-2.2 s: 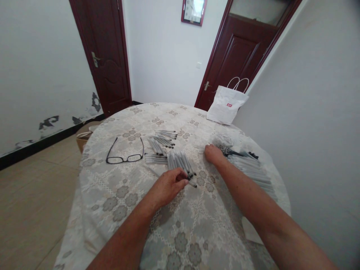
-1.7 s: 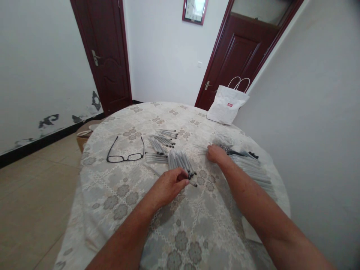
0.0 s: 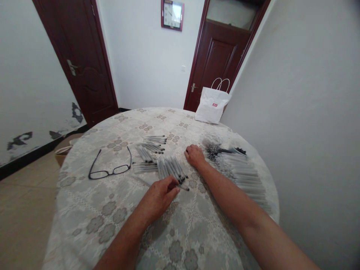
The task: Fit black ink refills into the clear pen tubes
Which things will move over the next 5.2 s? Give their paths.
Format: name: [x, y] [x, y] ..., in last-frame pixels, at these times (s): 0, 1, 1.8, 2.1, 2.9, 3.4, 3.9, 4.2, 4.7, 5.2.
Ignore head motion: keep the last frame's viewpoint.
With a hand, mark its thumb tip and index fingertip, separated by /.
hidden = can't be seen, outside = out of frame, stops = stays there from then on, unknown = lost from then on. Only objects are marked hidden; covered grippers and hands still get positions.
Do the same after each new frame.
left hand: [179, 189]/[179, 189] [176, 188]/[178, 188] [172, 184]/[172, 184] [171, 183]/[172, 183] [163, 177]/[164, 176] [163, 172]/[163, 174] [171, 175]/[169, 173] [169, 172]/[166, 172] stops
right hand: [186, 152]/[188, 152] [196, 144]/[194, 142] [204, 165]/[203, 163] [203, 164]/[200, 161] [188, 178]/[188, 175] [196, 171]/[197, 170] [186, 179]/[185, 180] [187, 175]/[184, 179] [183, 179]/[182, 175] [183, 178]/[182, 181]

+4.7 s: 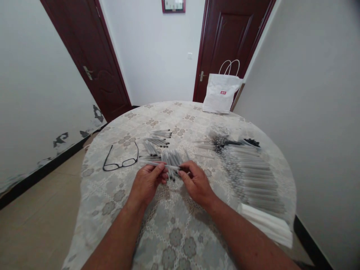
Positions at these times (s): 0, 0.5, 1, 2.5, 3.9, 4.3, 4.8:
clear pen tube: [166, 167] [162, 167] [161, 167] [162, 165] [164, 167] [161, 165] [154, 161]
small black pen end plug: [182, 169] [182, 170] [181, 171] [181, 168] [185, 176] [183, 180] [236, 149]
right hand: [181, 172]/[180, 168] [181, 171]/[182, 174] [182, 171]/[182, 176] [180, 171]/[181, 171] [191, 177]/[187, 173] [186, 186]/[181, 185] [238, 151]/[235, 153]

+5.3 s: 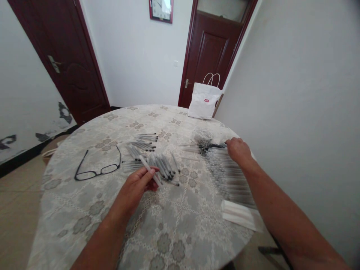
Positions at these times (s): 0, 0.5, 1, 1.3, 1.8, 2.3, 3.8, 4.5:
clear pen tube: [148, 168] [159, 169] [165, 177] [156, 176] [149, 170] [159, 176] [176, 159] hidden
left hand: [155, 169]/[158, 171] [159, 176]/[165, 181] [166, 177]/[167, 188] [158, 173]/[162, 179] [153, 170]/[153, 171] [159, 172]/[155, 169] [155, 171]/[153, 172] [152, 168]/[154, 168]
right hand: [229, 145]/[227, 145] [173, 169]/[170, 161] [169, 172]/[169, 176] [185, 163]/[181, 164] [212, 129]/[212, 127] [166, 183]/[166, 181] [184, 161]/[185, 159] [162, 176]/[164, 176]

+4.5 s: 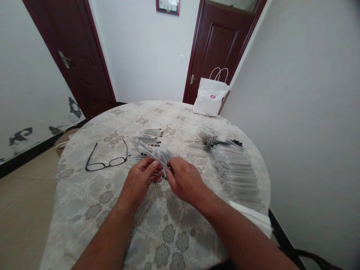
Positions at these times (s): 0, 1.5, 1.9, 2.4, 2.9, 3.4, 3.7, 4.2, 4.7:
clear pen tube: [154, 158] [152, 162] [151, 163] [153, 164] [151, 163] [151, 163] [150, 162] stops
small black pen end plug: hidden [171, 168] [171, 166] [173, 168] [170, 169] [169, 169] [169, 169] [190, 159] [225, 140]
left hand: [158, 162]/[160, 162] [162, 162]/[159, 162] [160, 162]/[157, 162] [160, 162]/[158, 163] [160, 162]/[158, 163] [159, 161]/[156, 162] [154, 159]/[151, 160] stops
right hand: [168, 170]/[169, 170] [173, 166]/[172, 175] [173, 168]/[171, 169] [174, 167]/[171, 171] [173, 168]/[170, 176] [170, 170]/[169, 173] [169, 174]/[170, 172] [193, 163]/[190, 164] [225, 142]/[223, 142]

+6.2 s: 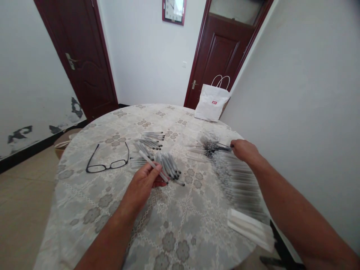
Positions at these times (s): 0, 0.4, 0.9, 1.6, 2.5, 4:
clear pen tube: [154, 165] [158, 169] [170, 173] [165, 172] [169, 179] hidden
left hand: [162, 165]/[163, 170] [164, 170]/[167, 166] [170, 175]/[170, 188] [165, 169]/[170, 177] [170, 174]/[167, 172] [165, 170]/[163, 172]
right hand: [234, 148]/[231, 149] [236, 150]/[233, 150] [172, 168]/[170, 166] [194, 153]/[192, 155] [174, 186]/[173, 184] [199, 156]/[196, 156]

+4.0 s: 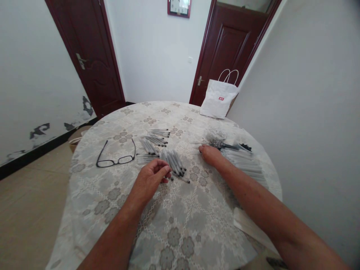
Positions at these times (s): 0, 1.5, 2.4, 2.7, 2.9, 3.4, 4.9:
left hand: [171, 167]/[168, 168] [143, 154]/[143, 155] [163, 162]/[164, 164] [168, 166]/[166, 169] [168, 166]/[168, 168] [168, 166]/[167, 165] [167, 165]/[167, 165]
right hand: [205, 153]/[202, 153] [189, 170]/[191, 170] [178, 181]/[179, 186] [178, 188]/[180, 190] [177, 188]/[180, 191] [186, 166]/[186, 179] [184, 170]/[183, 176]

